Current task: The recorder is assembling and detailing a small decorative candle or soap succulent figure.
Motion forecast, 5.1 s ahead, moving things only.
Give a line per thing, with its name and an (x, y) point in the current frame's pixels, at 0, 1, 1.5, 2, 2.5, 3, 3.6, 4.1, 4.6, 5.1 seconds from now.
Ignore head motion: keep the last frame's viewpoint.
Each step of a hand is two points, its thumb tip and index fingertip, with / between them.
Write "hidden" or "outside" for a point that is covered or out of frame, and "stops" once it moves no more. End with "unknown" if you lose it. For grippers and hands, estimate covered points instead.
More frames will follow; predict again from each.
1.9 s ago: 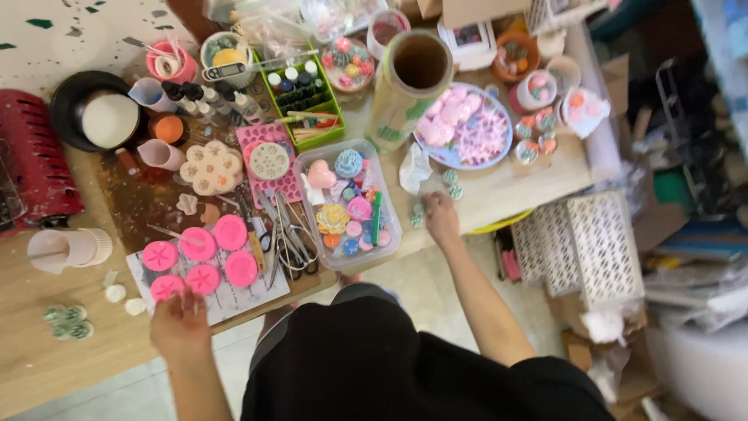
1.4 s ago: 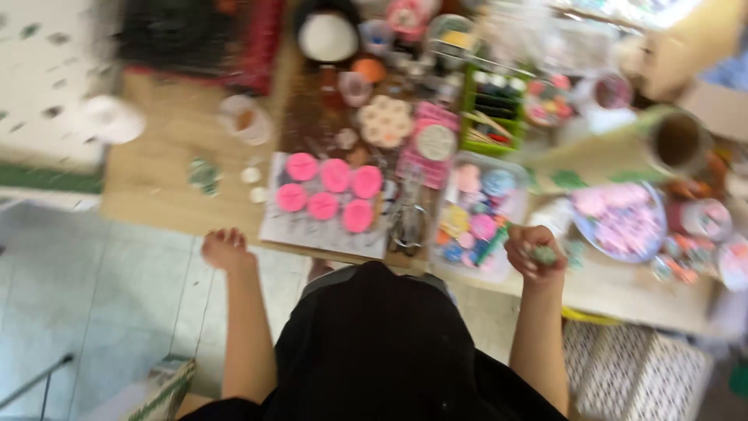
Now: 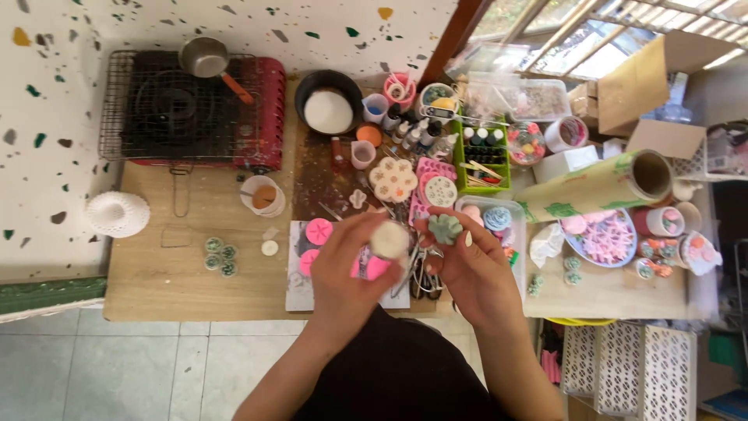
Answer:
green wax succulent: (444, 228) (484, 241) (484, 249) (479, 255) (477, 262) (479, 278) (474, 294) (464, 295) (463, 287) (470, 283)
white tealight candle: (389, 240) (475, 262) (470, 260) (471, 268) (472, 273) (474, 279) (467, 293) (459, 294) (456, 286) (464, 284)
left hand: (391, 254)/(374, 212) (474, 282)/(472, 228) (470, 282)/(464, 229) (477, 290)/(465, 240) (475, 297)/(466, 242) (473, 306)/(472, 250) (464, 317)/(472, 263) (458, 321)/(463, 266) (455, 312)/(460, 257) (463, 310)/(467, 254)
right hand: (467, 238)/(437, 214) (500, 254)/(486, 222) (491, 269)/(491, 236) (484, 267)/(493, 241) (480, 276)/(492, 248) (487, 298)/(498, 268) (482, 316)/(488, 280) (470, 316)/(477, 281) (468, 308)/(474, 275) (498, 290)/(494, 268)

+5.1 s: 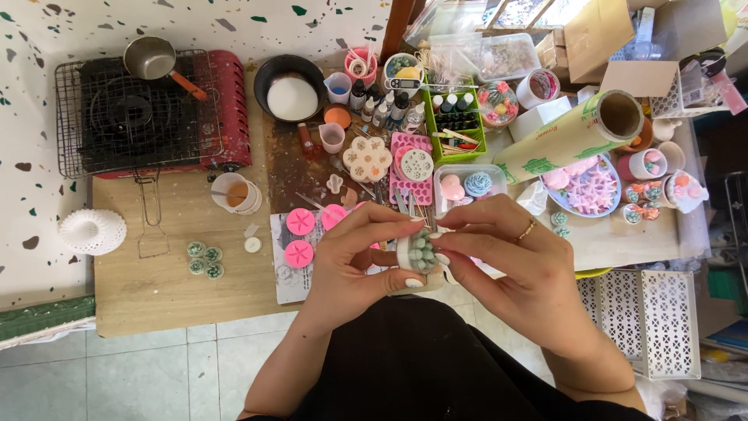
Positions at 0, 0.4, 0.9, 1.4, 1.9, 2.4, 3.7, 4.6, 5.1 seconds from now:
green wax succulent: (422, 251) (424, 240) (440, 267) (444, 256) (440, 257) (442, 260) (422, 246) (429, 257) (424, 257)
white tealight candle: (406, 253) (408, 241) (421, 264) (428, 255) (425, 256) (428, 258) (407, 241) (414, 254) (411, 257)
left hand: (419, 279)/(417, 223) (422, 268)/(417, 213) (429, 295)/(434, 238) (431, 274)/(434, 225) (427, 267)/(434, 230) (428, 265)/(438, 234) (406, 243)/(415, 220) (415, 236)/(422, 245) (414, 238)/(415, 247)
right hand: (452, 255)/(441, 232) (464, 239)/(465, 222) (513, 221)/(518, 215) (452, 282)/(454, 237) (447, 286)/(461, 257) (446, 282)/(452, 236) (431, 260)/(432, 229) (438, 267)/(439, 244) (426, 267)/(430, 244)

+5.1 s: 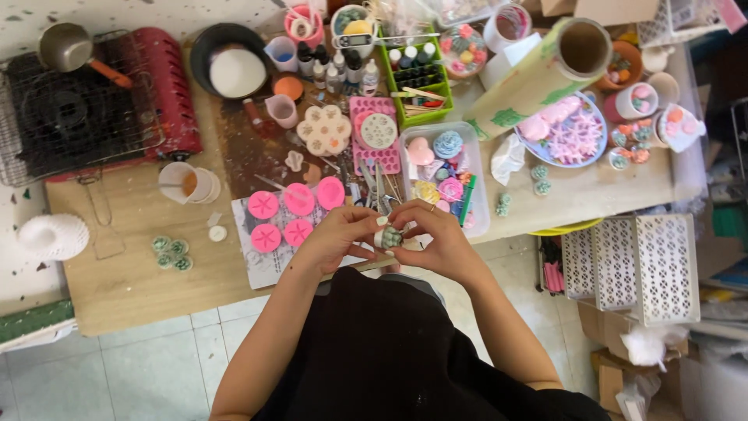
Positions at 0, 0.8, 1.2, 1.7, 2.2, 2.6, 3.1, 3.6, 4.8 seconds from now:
green wax succulent: (392, 237) (387, 241) (387, 238) (403, 232) (434, 246) (403, 232) (379, 221) hidden (371, 256)
white tealight candle: (380, 237) (375, 241) (375, 238) (380, 230) (377, 232) (373, 236) (296, 251) hidden (208, 257)
white tealight candle: (217, 233) (217, 233) (217, 233) (217, 233) (217, 233) (217, 233) (217, 233) (217, 233) (324, 236)
left hand: (381, 218)/(385, 227) (375, 226)/(383, 229) (373, 224)/(382, 221) (371, 219)/(385, 211) (367, 231)/(382, 211) (365, 233)/(379, 215) (285, 251)/(291, 241) (254, 240)/(232, 236) (330, 249)/(308, 224)
right hand: (391, 249)/(393, 225) (393, 251)/(392, 233) (391, 248)/(392, 235) (400, 244)/(400, 231) (398, 249)/(403, 236) (384, 244)/(381, 234) (365, 219)/(367, 218) (364, 231)/(373, 231) (341, 237)/(337, 226)

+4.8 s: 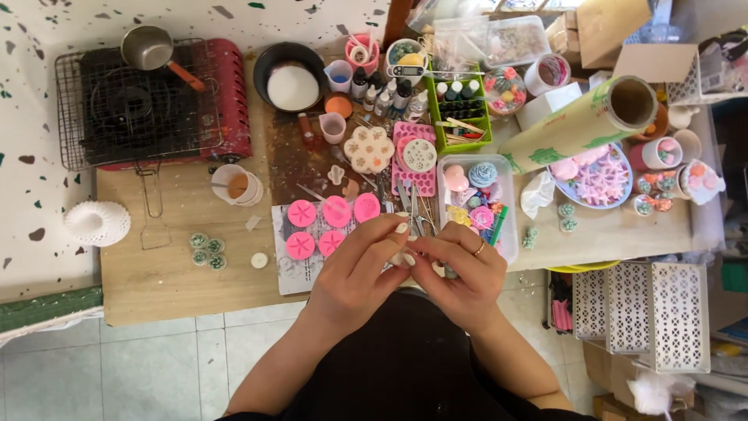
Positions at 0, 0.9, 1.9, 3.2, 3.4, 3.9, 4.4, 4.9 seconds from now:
green wax succulent: (448, 270) (457, 223) (462, 236) (435, 249) (410, 248) (368, 246) (343, 245) (258, 263)
white tealight candle: (400, 248) (416, 240) (435, 251) (419, 252) (413, 242) (365, 236) (308, 227) (251, 239)
left hand: (408, 261)/(401, 234) (437, 268)/(428, 212) (457, 274)/(447, 216) (435, 278)/(434, 224) (431, 271)/(433, 219) (372, 261)/(368, 218) (313, 240)/(311, 223) (226, 246)/(256, 229)
right hand: (416, 250)/(418, 239) (472, 240)/(463, 215) (473, 254)/(463, 217) (441, 269)/(449, 233) (441, 236)/(425, 214) (392, 228)/(366, 222) (347, 245)/(341, 239) (354, 212)/(357, 198)

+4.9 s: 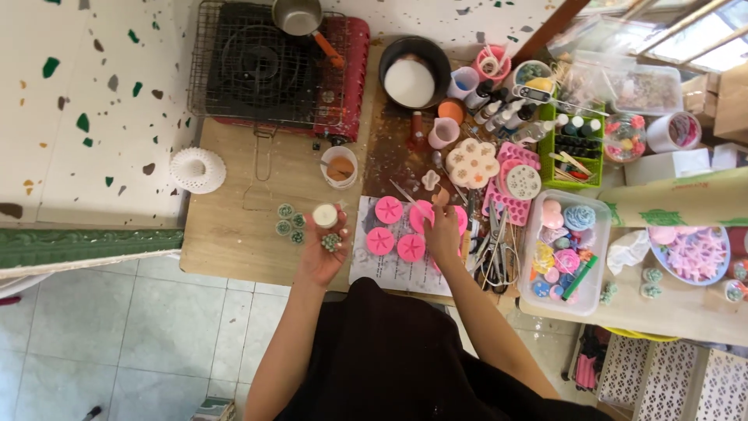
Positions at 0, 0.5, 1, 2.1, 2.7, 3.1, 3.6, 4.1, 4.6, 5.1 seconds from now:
green wax succulent: (331, 242) (295, 232) (300, 228) (340, 207) (356, 216) (359, 216) (361, 216) (358, 220) (319, 215) (307, 210)
white tealight candle: (325, 215) (288, 207) (296, 204) (349, 176) (368, 185) (371, 187) (372, 184) (369, 184) (320, 183) (305, 178)
clear plastic pipette: (409, 199) (381, 165) (341, 161) (401, 171) (423, 192) (425, 191) (422, 195) (419, 201) (410, 158) (368, 168)
left hand: (306, 216)/(337, 208) (266, 212)/(298, 197) (275, 206)/(307, 192) (328, 176)/(351, 161) (349, 187)/(369, 165) (346, 185)/(379, 171) (352, 188)/(376, 166) (356, 194)/(366, 166) (307, 193)/(317, 167) (285, 190)/(304, 159)
right hand: (425, 218)/(433, 205) (409, 174)/(408, 162) (349, 165)/(352, 163) (459, 171)/(458, 160) (478, 204)/(475, 185) (478, 199)/(476, 182) (474, 205)/(473, 190) (470, 216)/(467, 198) (454, 160)/(454, 153) (382, 166)/(386, 167)

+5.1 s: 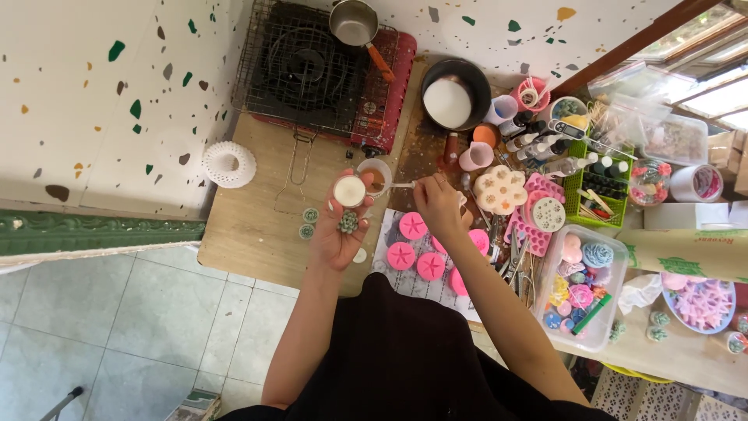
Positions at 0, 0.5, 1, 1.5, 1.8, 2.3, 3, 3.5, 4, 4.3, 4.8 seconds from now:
green wax succulent: (347, 222) (360, 220) (395, 232) (422, 254) (494, 282) (504, 293) (483, 295) (480, 302) (479, 307) (476, 302) (473, 302)
white tealight candle: (348, 191) (361, 188) (399, 196) (438, 221) (448, 237) (473, 273) (466, 284) (464, 292) (464, 293) (461, 289) (457, 288)
clear plastic pipette: (404, 185) (408, 195) hidden hidden hidden (437, 233) stops
left hand: (330, 201)/(347, 171) (341, 196)/(364, 171) (373, 201)/(404, 179) (410, 232)/(442, 198) (428, 253)/(447, 213) (464, 284)/(477, 244) (459, 293)/(472, 256) (454, 304)/(472, 265) (451, 309)/(474, 265) (450, 305)/(473, 262) (445, 302)/(471, 261)
right hand: (417, 184)/(421, 185) (420, 196)/(422, 194) (447, 225)/(453, 222) (420, 268)/(433, 255) (490, 301)/(510, 280) (501, 312)/(517, 285) (486, 324)/(501, 299) (492, 329)/(498, 301) (489, 338)/(500, 314) (488, 329)/(495, 308) (496, 327)/(495, 309)

